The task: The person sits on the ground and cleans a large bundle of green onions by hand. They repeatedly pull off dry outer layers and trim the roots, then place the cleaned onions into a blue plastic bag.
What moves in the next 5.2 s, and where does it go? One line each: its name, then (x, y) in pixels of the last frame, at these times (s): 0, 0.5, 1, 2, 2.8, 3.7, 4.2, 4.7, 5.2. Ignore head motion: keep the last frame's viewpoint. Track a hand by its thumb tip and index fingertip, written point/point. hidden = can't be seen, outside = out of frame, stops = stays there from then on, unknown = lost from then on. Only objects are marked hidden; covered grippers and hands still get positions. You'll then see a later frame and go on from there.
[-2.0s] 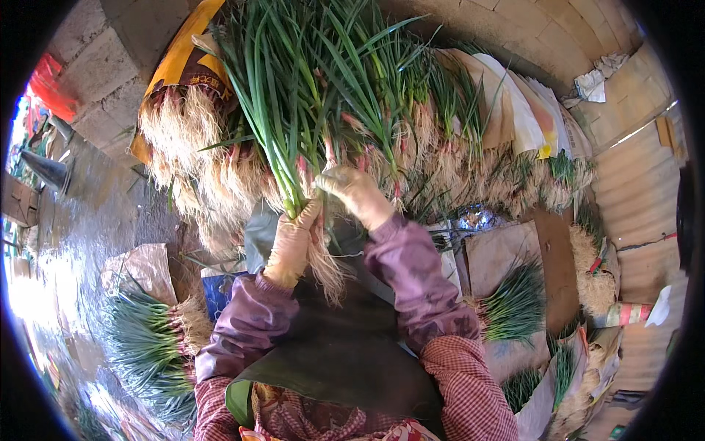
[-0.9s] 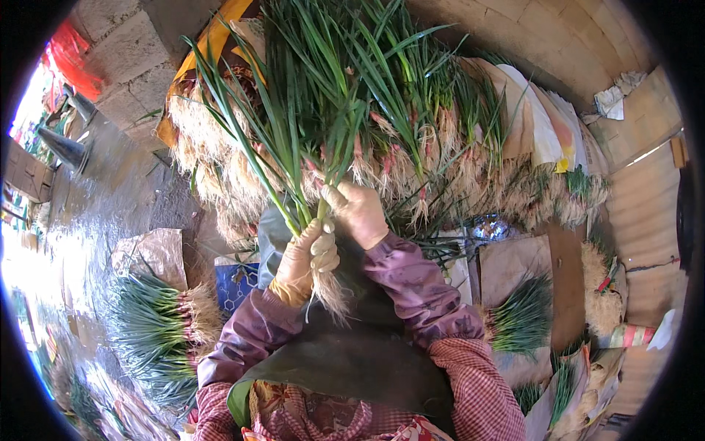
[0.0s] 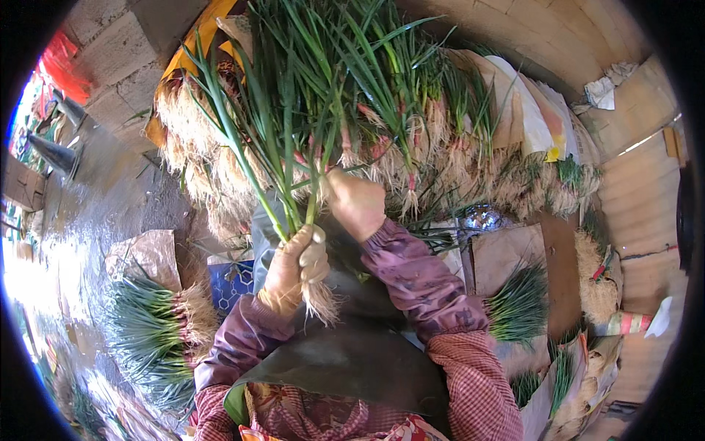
bunch of green onions: (280, 182) (309, 180) (282, 160) (321, 168) (274, 164) (282, 167) (287, 165) (292, 164) (275, 183)
left hand: (304, 229)/(318, 242) (336, 231)/(357, 238) (334, 213)/(348, 209) (337, 207)/(354, 219) (329, 185)/(337, 180) (322, 205)/(336, 207) (331, 193)/(335, 197) (320, 207)/(328, 224) (332, 214)/(339, 216)
right hand: (325, 181)/(331, 180) (354, 197)/(347, 195) (412, 226)/(420, 221) (353, 174)/(344, 193) (350, 124)/(352, 129) (347, 127)/(357, 125) (362, 138)/(355, 143) (359, 197)/(359, 192) (401, 139)/(396, 140)

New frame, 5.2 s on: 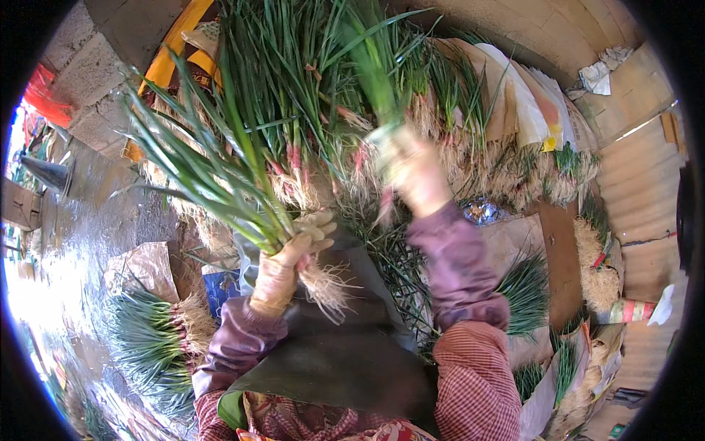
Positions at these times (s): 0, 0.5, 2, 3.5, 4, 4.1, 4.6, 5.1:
bunch of green onions: (248, 204) (250, 194) (271, 198) (249, 189) (213, 205) (214, 187) (250, 180) (251, 193)
left hand: (310, 232)/(319, 231) (308, 220)/(315, 212) (322, 243)/(332, 252) (281, 219)/(284, 234) (243, 251)/(246, 268) (234, 205)/(245, 229) (292, 208)/(298, 208) (268, 231)/(278, 240)
right hand: (381, 142)/(376, 144) (337, 144)/(348, 146) (318, 188)/(323, 201) (343, 179)/(334, 175) (386, 208)/(386, 213) (363, 188)/(364, 183) (294, 186)/(303, 182) (301, 176)/(289, 193)

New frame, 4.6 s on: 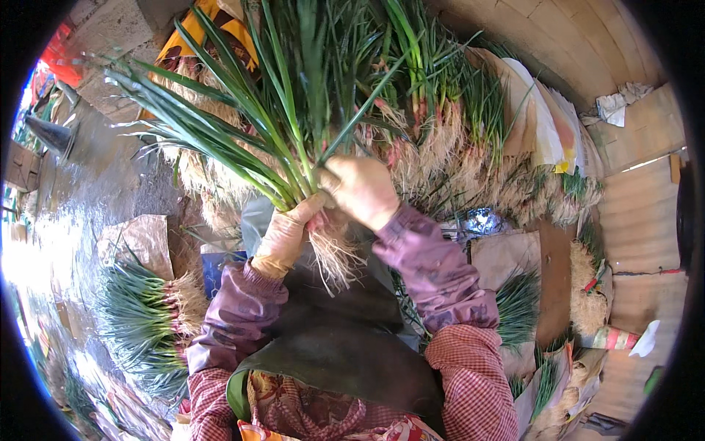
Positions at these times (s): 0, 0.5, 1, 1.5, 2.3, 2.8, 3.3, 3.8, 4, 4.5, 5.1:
bunch of green onions: (275, 163) (277, 177) (253, 176) (285, 177) (285, 178) (298, 168) (255, 170) (271, 149) (258, 147) (256, 161) (246, 182)
left hand: (317, 199)/(322, 199) (292, 220)/(300, 231) (271, 210)/(289, 208) (333, 221)/(333, 219) (313, 218)/(313, 227) (330, 224)/(334, 221) (307, 209)/(314, 211) (321, 179)/(320, 174) (308, 179)/(308, 175) (301, 197)/(305, 187) (273, 224)/(280, 230)
right hand: (319, 176)/(328, 173) (332, 167)/(315, 183) (407, 251)/(416, 242) (332, 183)/(337, 176) (332, 185)/(323, 194) (373, 189)/(364, 196) (369, 111)/(382, 116) (329, 157)/(338, 158) (394, 130)/(393, 134) (341, 177)/(350, 179) (323, 165)/(328, 168)

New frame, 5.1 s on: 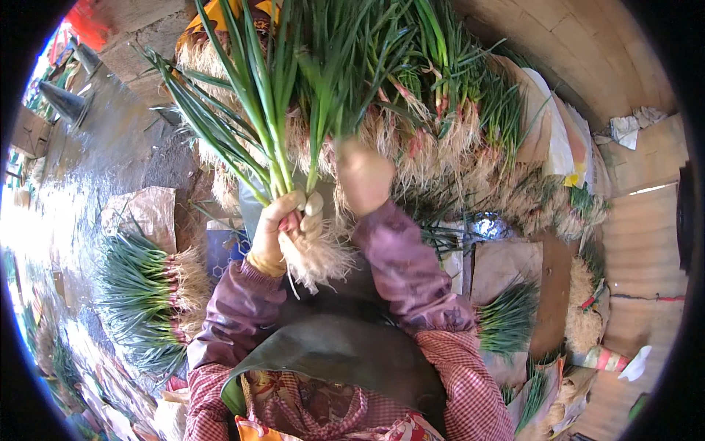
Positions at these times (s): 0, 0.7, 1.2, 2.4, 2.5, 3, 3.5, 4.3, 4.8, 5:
bunch of green onions: (269, 152) (270, 157) (278, 151) (280, 161) (291, 162) (281, 162) (292, 169) (285, 166) (286, 164) (281, 160)
left hand: (292, 196)/(297, 203) (315, 195)/(320, 187) (302, 203)/(311, 201) (317, 214)/(324, 204) (335, 213)/(340, 207) (315, 211)/(317, 207) (334, 219)/(336, 217) (319, 220)/(330, 209) (320, 207)/(328, 199) (310, 208)/(317, 202)
right hand: (343, 148)/(347, 152) (339, 145)/(337, 141) (382, 119)/(373, 116) (359, 150)/(370, 153) (364, 166)/(371, 167) (349, 167)/(357, 168) (348, 197)/(353, 196) (359, 149)/(369, 147) (350, 186)/(343, 177) (341, 196)/(339, 196)

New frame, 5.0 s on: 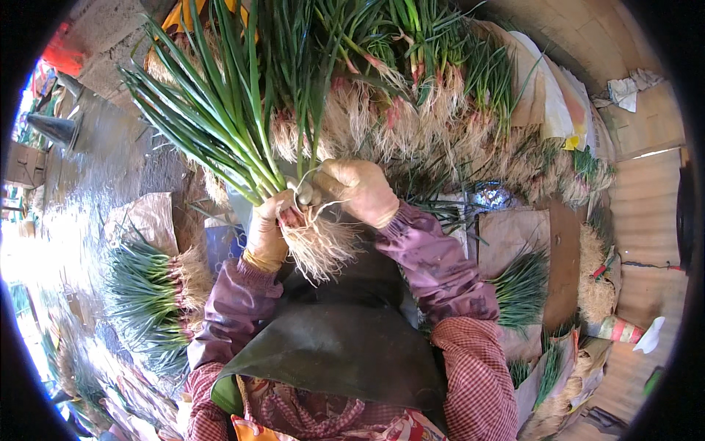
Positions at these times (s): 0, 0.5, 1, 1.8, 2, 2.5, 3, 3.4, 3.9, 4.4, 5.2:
bunch of green onions: (251, 149) (242, 142) (241, 142) (247, 155) (209, 138) (235, 144) (242, 144) (227, 158) (239, 155) (220, 168) (235, 150)
left hand: (286, 192)/(294, 185) (265, 195)/(268, 194) (284, 196)/(290, 197) (284, 221)/(306, 180) (243, 201)/(265, 162) (291, 192)/(301, 180) (288, 182)/(291, 177) (261, 206)/(273, 195) (287, 200)/(294, 196) (242, 226)/(258, 222) (284, 194)/(293, 182)
right hand: (320, 177)/(319, 177) (321, 133)/(302, 144) (378, 185)/(382, 176) (451, 60)/(457, 58) (303, 97)/(316, 94) (339, 128)/(343, 126) (290, 155)/(299, 153) (327, 182)/(332, 176) (289, 154)/(298, 154) (362, 144)/(359, 153) (344, 128)/(336, 134)

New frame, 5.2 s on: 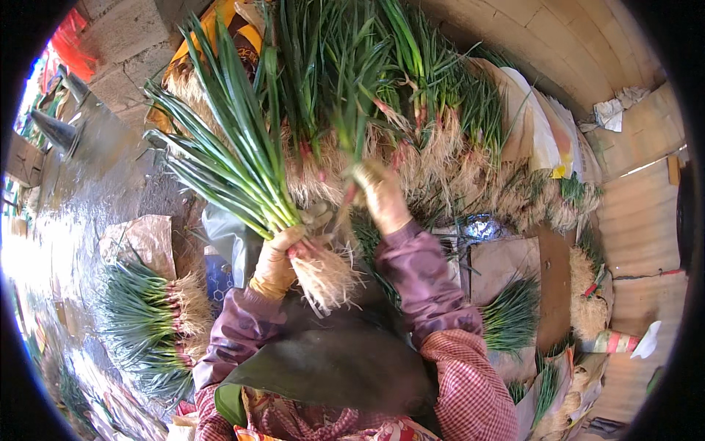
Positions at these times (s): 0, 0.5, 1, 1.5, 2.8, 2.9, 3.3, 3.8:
bunch of green onions: (256, 182) (243, 188) (246, 185) (274, 178) (230, 190) (229, 188) (240, 184) (269, 178)
green onion with a bent leaf: (355, 143) (466, 175) hidden hidden hidden hidden hidden hidden
thin green onion: hidden hidden hidden hidden (402, 111) (384, 191) hidden hidden
left hand: (301, 228)/(308, 216) (275, 241)/(282, 231) (280, 232)/(293, 219) (318, 224)/(321, 216) (259, 236)/(273, 221) (246, 249)/(267, 230) (270, 231)/(297, 205) (315, 219)/(320, 210)
right hand: (355, 168)/(346, 173) (467, 212)/(449, 216) (321, 147)/(335, 145) (322, 188)/(321, 190) (401, 122)/(394, 124) (382, 214)/(388, 210) (312, 121)/(327, 123) (324, 195)/(329, 193)

